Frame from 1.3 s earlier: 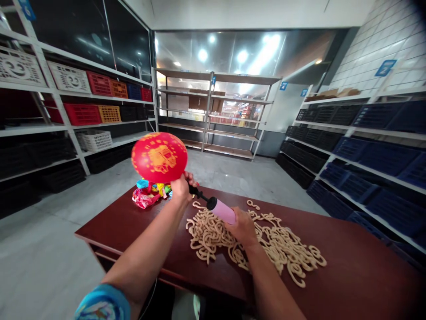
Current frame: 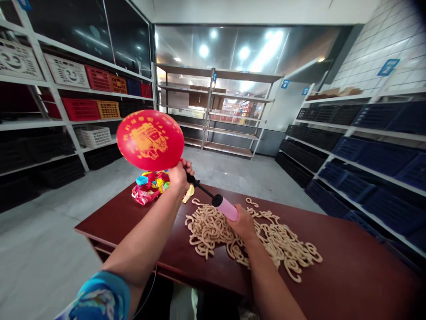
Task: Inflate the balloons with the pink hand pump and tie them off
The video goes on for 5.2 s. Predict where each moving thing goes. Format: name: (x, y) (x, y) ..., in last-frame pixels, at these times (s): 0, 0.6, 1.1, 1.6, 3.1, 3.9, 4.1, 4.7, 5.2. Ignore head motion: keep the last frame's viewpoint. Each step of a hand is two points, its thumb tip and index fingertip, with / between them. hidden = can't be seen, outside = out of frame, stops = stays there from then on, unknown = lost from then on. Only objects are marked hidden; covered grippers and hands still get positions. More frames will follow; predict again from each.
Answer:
red balloon with gold print: (150, 140) (163, 128) (189, 143) (161, 124) (184, 153) (183, 155) (177, 152) (173, 153) (136, 127)
left hand: (187, 163)/(184, 164) (195, 155)/(192, 157) (210, 168)/(208, 171) (194, 154)/(191, 156) (206, 175)/(204, 179) (206, 177)/(204, 181) (202, 173)/(199, 176) (201, 176)/(199, 179) (183, 158)/(179, 160)

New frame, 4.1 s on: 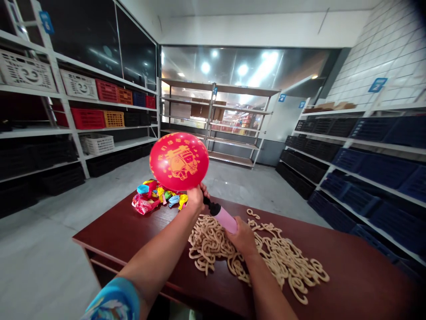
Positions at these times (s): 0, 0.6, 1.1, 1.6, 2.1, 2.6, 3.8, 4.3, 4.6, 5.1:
red balloon with gold print: (179, 162) (175, 163) (141, 139) (183, 166) (144, 133) (182, 162) (145, 136) (171, 163) (160, 178) (193, 176)
pink hand pump: (224, 217) (223, 219) (224, 217) (223, 220) (225, 217) (222, 217) (224, 216) (220, 218) (236, 230) (280, 262)
left hand: (202, 183)/(200, 187) (202, 186)/(200, 189) (185, 168)/(181, 171) (205, 189)/(203, 194) (185, 165)/(181, 167) (203, 186)/(201, 189) (188, 170)/(185, 172) (199, 189)/(197, 193) (202, 196)/(198, 197) (203, 208)/(201, 209)
right hand: (229, 227)/(232, 220) (228, 229)/(232, 223) (230, 226)/(232, 219) (227, 229)/(231, 223) (229, 226)/(232, 220) (227, 227)/(230, 222) (229, 226)/(232, 219) (222, 230)/(228, 215) (212, 227)/(213, 208) (249, 234)/(249, 226)

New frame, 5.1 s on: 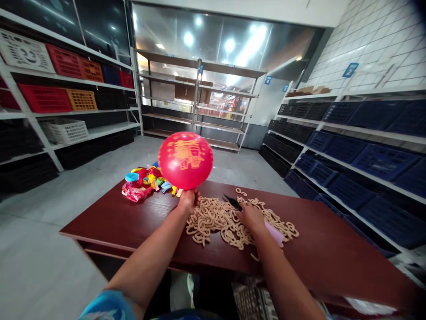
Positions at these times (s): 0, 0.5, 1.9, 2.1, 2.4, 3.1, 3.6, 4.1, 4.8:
red balloon with gold print: (186, 161) (231, 173) (199, 148) (188, 154) (184, 164) (195, 165) (199, 177) (211, 179) (187, 160)
beige plastic S-hook: hidden hidden hidden hidden (201, 198) (204, 197) (205, 197) (176, 191) (193, 193)
left hand: (197, 190)/(195, 191) (217, 207)/(215, 211) (187, 181)/(189, 185) (180, 180)/(182, 184) (180, 183)/(181, 187) (198, 190)/(201, 195) (201, 196)/(203, 204) (206, 200)/(207, 199) (203, 193)/(201, 197)
right hand: (239, 209)/(239, 202) (206, 208)/(199, 203) (199, 196)/(197, 191) (204, 208)/(199, 207) (205, 197)/(204, 197) (205, 188)/(207, 186) (210, 188)/(213, 186) (179, 191)/(176, 187) (197, 206)/(193, 203)

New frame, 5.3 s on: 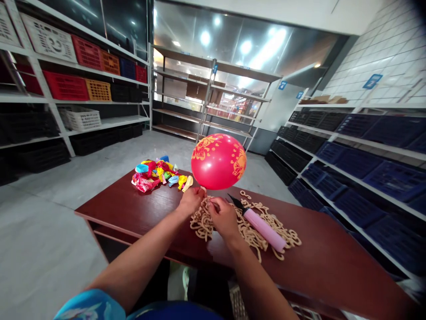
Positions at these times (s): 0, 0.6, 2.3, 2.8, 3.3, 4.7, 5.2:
red balloon with gold print: (218, 162) (204, 168) (201, 178) (208, 171) hidden hidden hidden
pink hand pump: (263, 228) (263, 228) (263, 228) (263, 228) (263, 228) (263, 228) (275, 233)
pale yellow balloon: (188, 183) (188, 183) (188, 183) (188, 183) (188, 183) (199, 188) (201, 193)
beige plastic S-hook: (212, 203) (210, 196) hidden (227, 203) hidden hidden hidden
left hand: (203, 190)/(204, 198) (207, 195)/(207, 200) (224, 209)/(219, 215) (226, 207)/(223, 215) (187, 185)/(187, 187) (193, 190)/(203, 192) (202, 194)/(204, 193)

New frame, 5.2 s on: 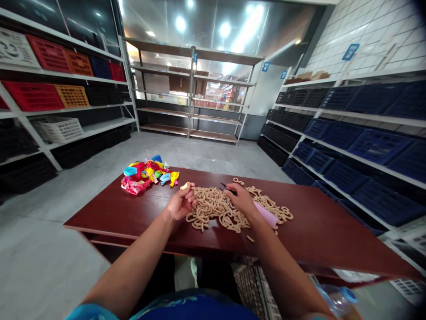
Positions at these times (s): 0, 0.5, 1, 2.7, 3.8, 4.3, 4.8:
pink hand pump: (262, 212) (233, 198) (219, 198) (218, 178) (218, 180) (221, 179) (217, 180)
pale yellow balloon: (184, 187) (180, 176) (178, 178) (181, 172) (180, 153) (156, 133) (175, 149)
left hand: (191, 187)/(194, 186) (184, 172)/(186, 170) (178, 171)/(180, 169) (185, 155)/(192, 164) (195, 151)/(197, 163) (174, 131)/(177, 144) (191, 151)/(195, 158)
right hand: (225, 192)/(225, 187) (235, 206)/(237, 192) (223, 206)/(224, 192) (221, 186)/(225, 177) (218, 188)/(223, 182) (222, 186)/(226, 180) (218, 189)/(223, 183)

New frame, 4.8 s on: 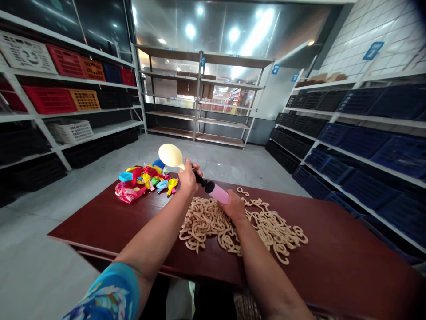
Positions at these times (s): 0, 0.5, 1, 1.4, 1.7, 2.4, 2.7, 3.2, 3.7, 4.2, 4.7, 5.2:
pale yellow balloon: (170, 156) (175, 175) (146, 131) (167, 148) (170, 155) (169, 159) (159, 147) (150, 140) (150, 141) (155, 140) (143, 135) (165, 147)
left hand: (189, 158)/(192, 166) (196, 164)/(196, 163) (179, 149)/(173, 151) (194, 164)/(189, 165) (196, 168)/(193, 169) (195, 171)/(192, 173) (189, 162)/(185, 164) (185, 156)/(182, 159) (186, 157)/(183, 160) (190, 158)/(187, 162) (186, 155)/(182, 157) (199, 167)/(196, 169)

